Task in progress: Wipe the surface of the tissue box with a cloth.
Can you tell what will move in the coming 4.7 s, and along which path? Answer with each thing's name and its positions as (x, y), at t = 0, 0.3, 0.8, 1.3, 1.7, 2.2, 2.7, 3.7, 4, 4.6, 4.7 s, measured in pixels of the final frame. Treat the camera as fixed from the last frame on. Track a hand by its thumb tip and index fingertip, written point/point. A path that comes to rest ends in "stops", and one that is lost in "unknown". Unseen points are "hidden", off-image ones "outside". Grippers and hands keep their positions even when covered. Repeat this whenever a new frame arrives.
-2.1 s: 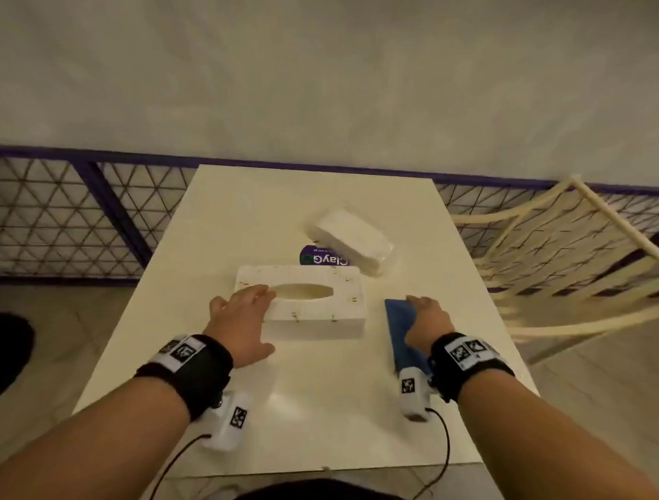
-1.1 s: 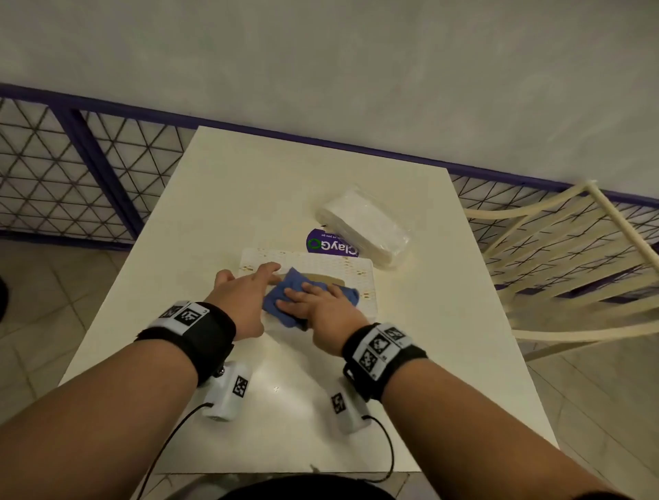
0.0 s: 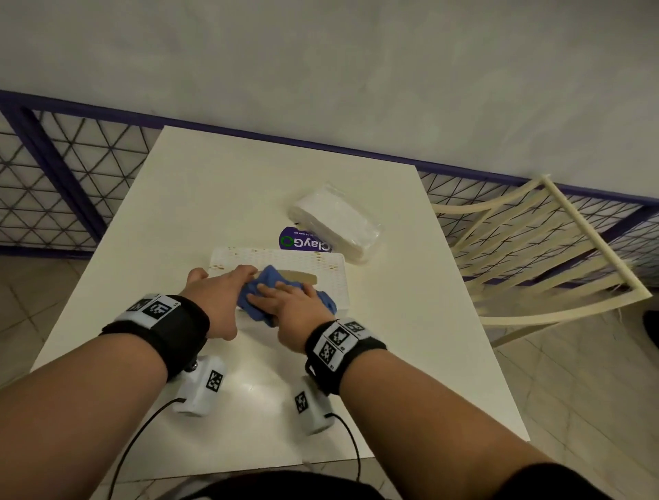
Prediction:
white tissue box cover: (282, 276) (279, 286) (275, 274) (271, 271) (272, 271) (272, 270) (270, 269) (278, 289) (279, 283) (280, 285) (274, 285)
blue cloth: (276, 292) (337, 292) (331, 283) (326, 279) (320, 260) (315, 271) (319, 263) (296, 278) (294, 327) (295, 329) (297, 312)
left hand: (234, 326)/(254, 270) (238, 325)/(259, 271) (282, 300)/(287, 290) (281, 293)/(286, 288) (284, 298)/(286, 289) (287, 300)/(288, 290) (286, 302)/(288, 287) (276, 334)/(253, 276) stops
right hand: (281, 320)/(248, 294) (344, 308)/(338, 303) (321, 307)/(321, 276) (320, 294)/(317, 272) (311, 271)/(311, 253) (309, 278)/(308, 259) (307, 276)/(310, 254) (293, 279)/(297, 255) (289, 332)/(288, 296) (291, 331)/(285, 299) (292, 309)/(287, 280)

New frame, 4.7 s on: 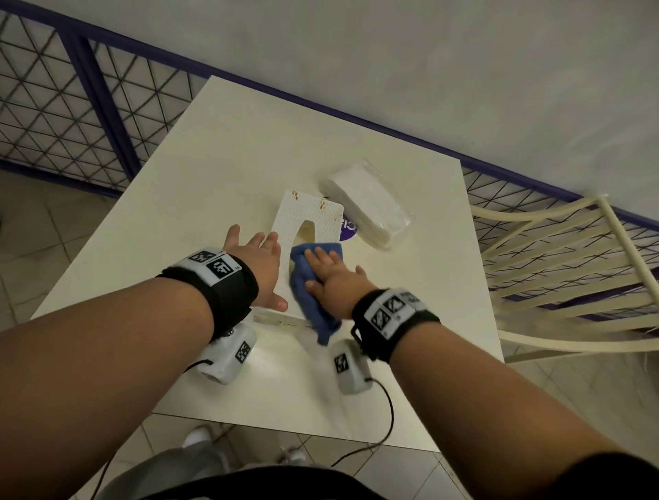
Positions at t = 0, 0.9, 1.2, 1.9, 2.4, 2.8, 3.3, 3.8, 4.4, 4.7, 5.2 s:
white tissue box cover: (293, 253) (296, 275) (296, 277) (297, 276) (297, 275) (304, 266) (311, 298) (309, 293) (307, 299) (306, 294) (302, 298)
blue cloth: (312, 283) (373, 256) (330, 253) (330, 241) (332, 238) (294, 304) (362, 278) (350, 250) (309, 264) (346, 249) (344, 275)
left hand: (288, 300)/(276, 241) (285, 311)/(277, 243) (275, 327)/(275, 254) (275, 325)/(274, 252) (276, 326)/(275, 252) (277, 329)/(277, 255) (267, 330)/(267, 256) (263, 331)/(267, 259) (266, 331)/(266, 258) (266, 331)/(266, 259) (273, 329)/(255, 252)
right hand: (308, 280)/(308, 250) (374, 243)/(365, 230) (319, 256)/(331, 232) (321, 249)/(336, 225) (324, 248)/(341, 222) (294, 324)/(294, 296) (362, 273)/(358, 273) (347, 264)/(362, 239) (311, 287)/(314, 252) (344, 265)/(356, 234) (348, 271)/(339, 249)

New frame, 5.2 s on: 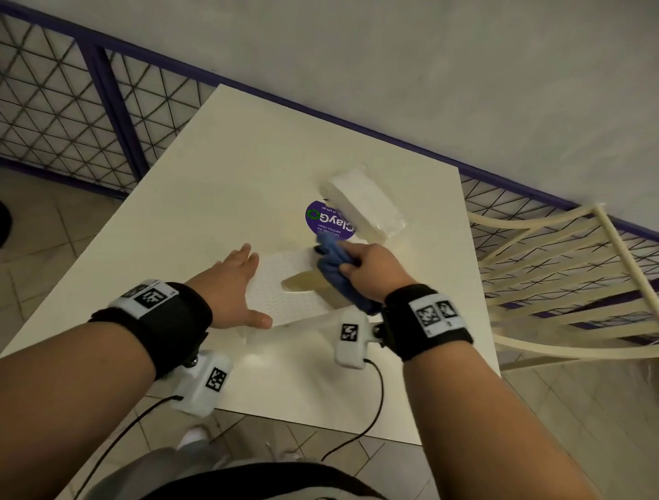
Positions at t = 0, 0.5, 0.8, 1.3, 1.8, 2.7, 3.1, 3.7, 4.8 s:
white tissue box cover: (299, 292) (323, 281) (325, 284) (323, 284) (318, 285) (315, 290) (314, 291) (345, 216) (353, 217)
blue cloth: (340, 271) (282, 271) (289, 264) (279, 272) (299, 300) (346, 287) (373, 312) (320, 267) (331, 268)
left hand: (271, 320)/(255, 247) (274, 324)/(258, 251) (273, 321)/(259, 251) (271, 323)/(262, 254) (266, 324)/(257, 251) (272, 322)/(260, 252) (292, 310)/(323, 285) (315, 252)/(336, 229) (320, 252)/(337, 222)
right hand: (344, 267)/(336, 246) (269, 292)/(265, 263) (276, 276)/(277, 253) (268, 290)/(259, 268) (303, 309)/(287, 290) (341, 295)/(335, 281) (386, 292)/(372, 279) (320, 269)/(327, 231) (329, 272)/(340, 230)

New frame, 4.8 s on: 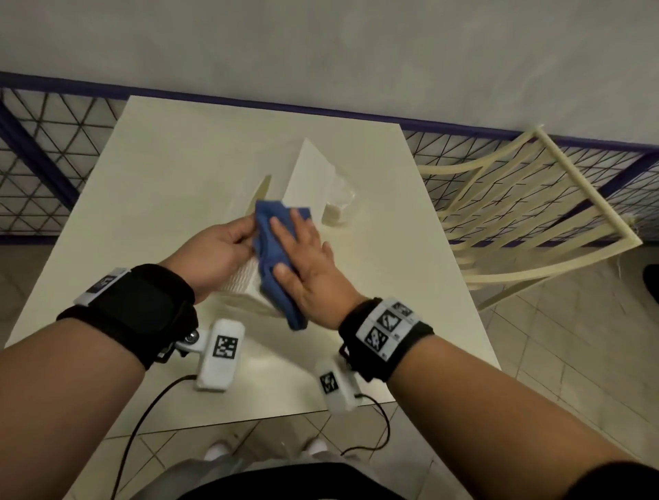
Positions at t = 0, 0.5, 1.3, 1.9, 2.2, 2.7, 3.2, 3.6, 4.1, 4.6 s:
white tissue box cover: (287, 201) (278, 269) (271, 194) (262, 206) (250, 204) (256, 220) (267, 230) (248, 199) (246, 200) (239, 212)
blue cloth: (278, 258) (341, 231) (334, 210) (299, 172) (282, 197) (302, 209) (324, 227) (286, 234) (305, 195) (306, 194)
left hand: (262, 245)/(274, 210) (261, 280)/(280, 239) (255, 240)/(239, 173) (268, 239)/(242, 186) (266, 242)/(230, 181) (265, 255)/(246, 190) (259, 280)/(255, 177) (255, 228)/(236, 164) (234, 239)/(195, 173) (229, 258)/(191, 185)
right hand: (276, 262)/(278, 217) (326, 192)/(330, 205) (364, 160)/(349, 164) (296, 156)/(299, 150) (287, 172)/(290, 139) (312, 172)/(308, 152) (323, 190)/(308, 201) (310, 188)/(291, 189) (309, 160)/(305, 140) (298, 180)/(303, 152)

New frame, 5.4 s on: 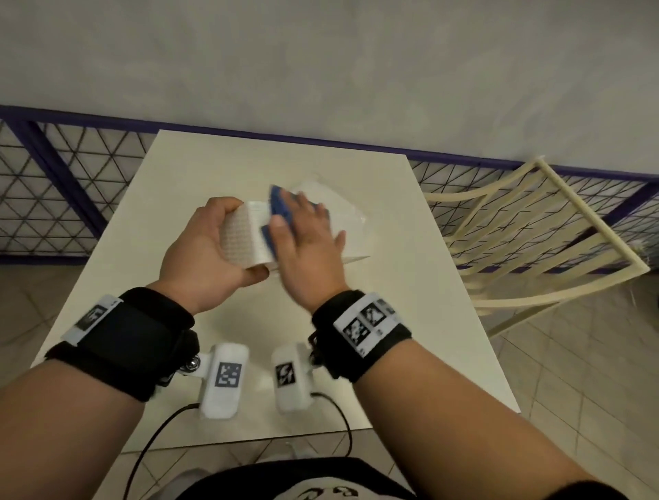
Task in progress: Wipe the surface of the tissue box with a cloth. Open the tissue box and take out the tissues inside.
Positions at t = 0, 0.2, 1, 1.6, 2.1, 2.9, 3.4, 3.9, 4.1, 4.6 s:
white tissue box cover: (257, 233) (264, 232) (275, 251) (268, 218) (254, 224) (211, 289) (238, 275) (240, 273) (230, 273) (232, 272)
blue cloth: (277, 216) (327, 226) (318, 225) (309, 191) (299, 225) (363, 316) (361, 312) (360, 344) stops
left hand: (272, 269)/(245, 210) (249, 273)/(224, 207) (287, 283)/(267, 191) (282, 255)/(252, 206) (268, 263)/(235, 211) (260, 303)/(262, 260) (277, 299)/(286, 279) (266, 345)/(273, 338) (262, 353)/(259, 340) (250, 357)/(261, 331)
right hand: (274, 218)/(278, 190) (324, 217)/(329, 191) (298, 261)/(302, 179) (281, 195)/(303, 164) (294, 186)/(287, 160) (368, 292)/(354, 264) (340, 340)/(352, 299) (272, 282)/(286, 213) (261, 313)/(242, 233) (269, 305)/(239, 232)

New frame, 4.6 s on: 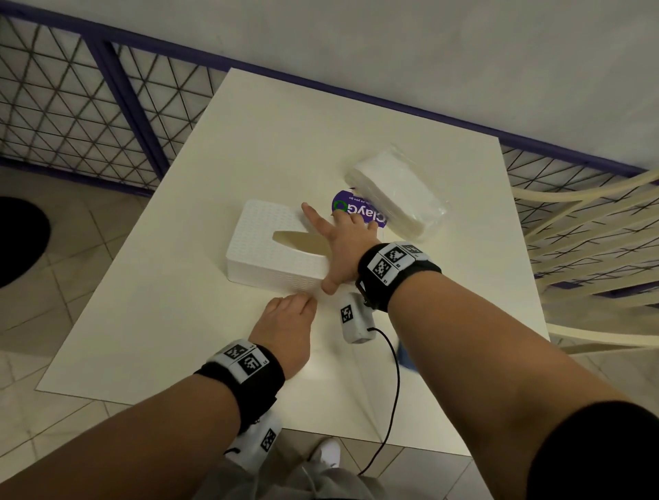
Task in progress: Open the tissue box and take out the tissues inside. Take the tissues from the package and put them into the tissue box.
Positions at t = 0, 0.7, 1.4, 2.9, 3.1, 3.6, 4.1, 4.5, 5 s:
white tissue box cover: (291, 248) (294, 248) hidden (279, 168) stops
plastic-wrapped tissue pack: (396, 193) (396, 193) hidden hidden (173, 226) (197, 283) (204, 303) (201, 302) (199, 299)
flat white tissue box base: hidden (284, 270) (284, 270) (284, 270) (284, 270) (322, 272) (330, 271) stops
left hand: (295, 341)/(308, 314) (301, 337)/(313, 334) unknown

